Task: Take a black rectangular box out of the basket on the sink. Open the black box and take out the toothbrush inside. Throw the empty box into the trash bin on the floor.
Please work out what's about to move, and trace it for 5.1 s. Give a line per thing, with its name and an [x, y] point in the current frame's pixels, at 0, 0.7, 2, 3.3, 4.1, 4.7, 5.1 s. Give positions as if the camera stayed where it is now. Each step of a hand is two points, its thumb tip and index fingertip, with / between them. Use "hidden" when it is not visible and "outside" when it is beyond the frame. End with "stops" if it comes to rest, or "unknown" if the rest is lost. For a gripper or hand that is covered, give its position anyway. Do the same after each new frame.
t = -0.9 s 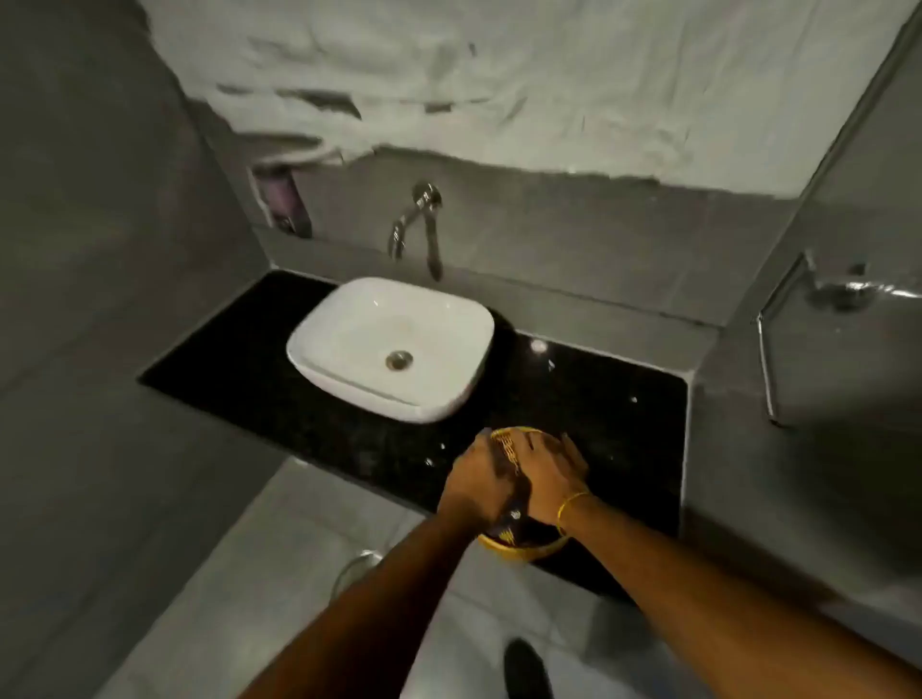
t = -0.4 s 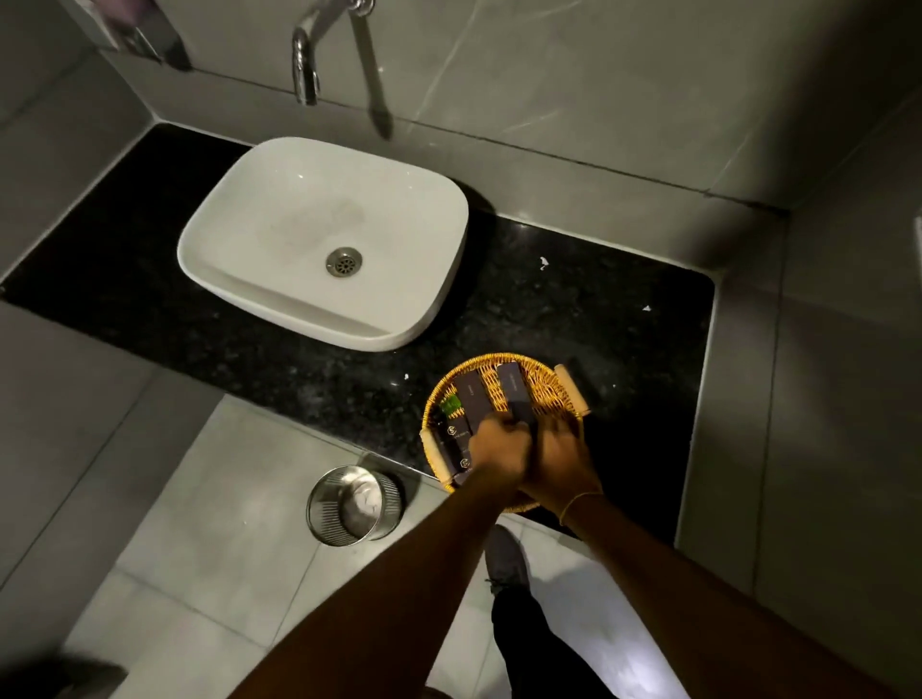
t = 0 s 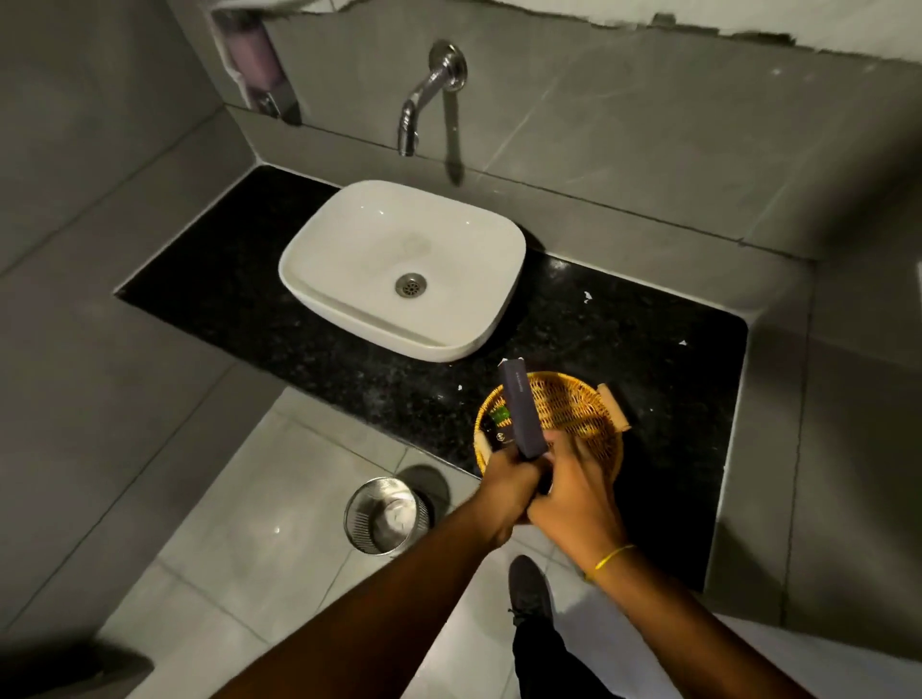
long black rectangular box: [521, 412] [398, 657] [393, 617] [382, 607] [336, 637] [393, 529] [392, 518]
white toothbrush: hidden hidden hidden hidden [465, 626] [443, 649] [447, 603]
small red, white and blue toothpaste tube: hidden hidden hidden hidden [516, 568] [458, 604] [454, 571]
left hand: [549, 468]/[554, 456] outside outside outside outside [375, 551]/[377, 556] [419, 584]/[430, 590]
right hand: [530, 499]/[536, 439] outside [395, 679]/[365, 685] outside [531, 576]/[505, 574] [466, 606]/[451, 604] [461, 577]/[448, 574]

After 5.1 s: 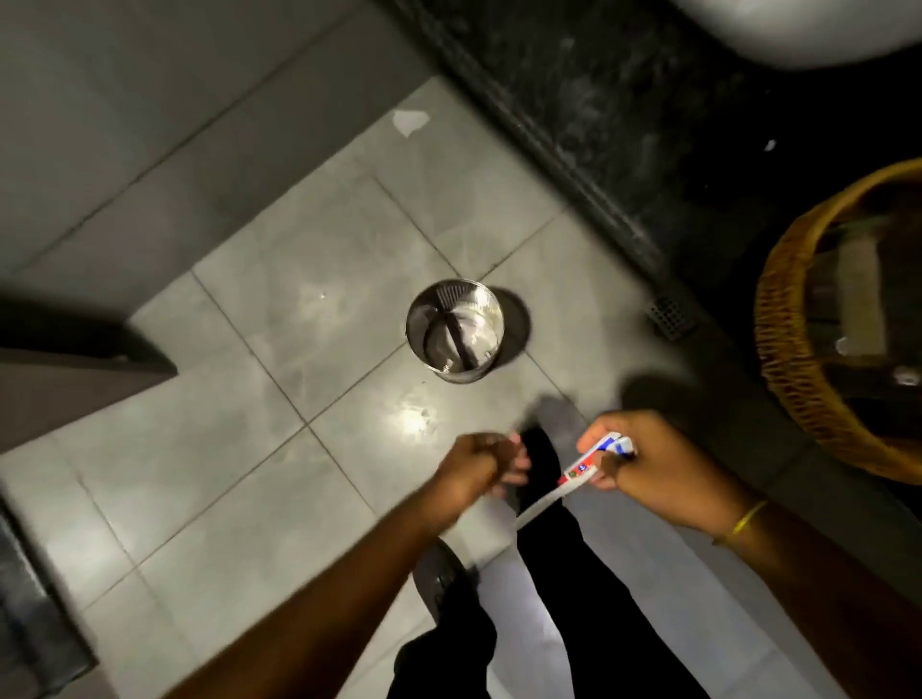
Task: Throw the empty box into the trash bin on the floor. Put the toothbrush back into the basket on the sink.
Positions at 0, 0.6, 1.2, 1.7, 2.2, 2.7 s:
white toothbrush: [559, 493] outside outside outside outside outside
small red, white and blue toothpaste tube: [592, 458] outside outside outside hidden hidden
left hand: [512, 443]/[523, 456] outside outside outside outside outside
right hand: [600, 471]/[581, 459] outside outside outside outside outside

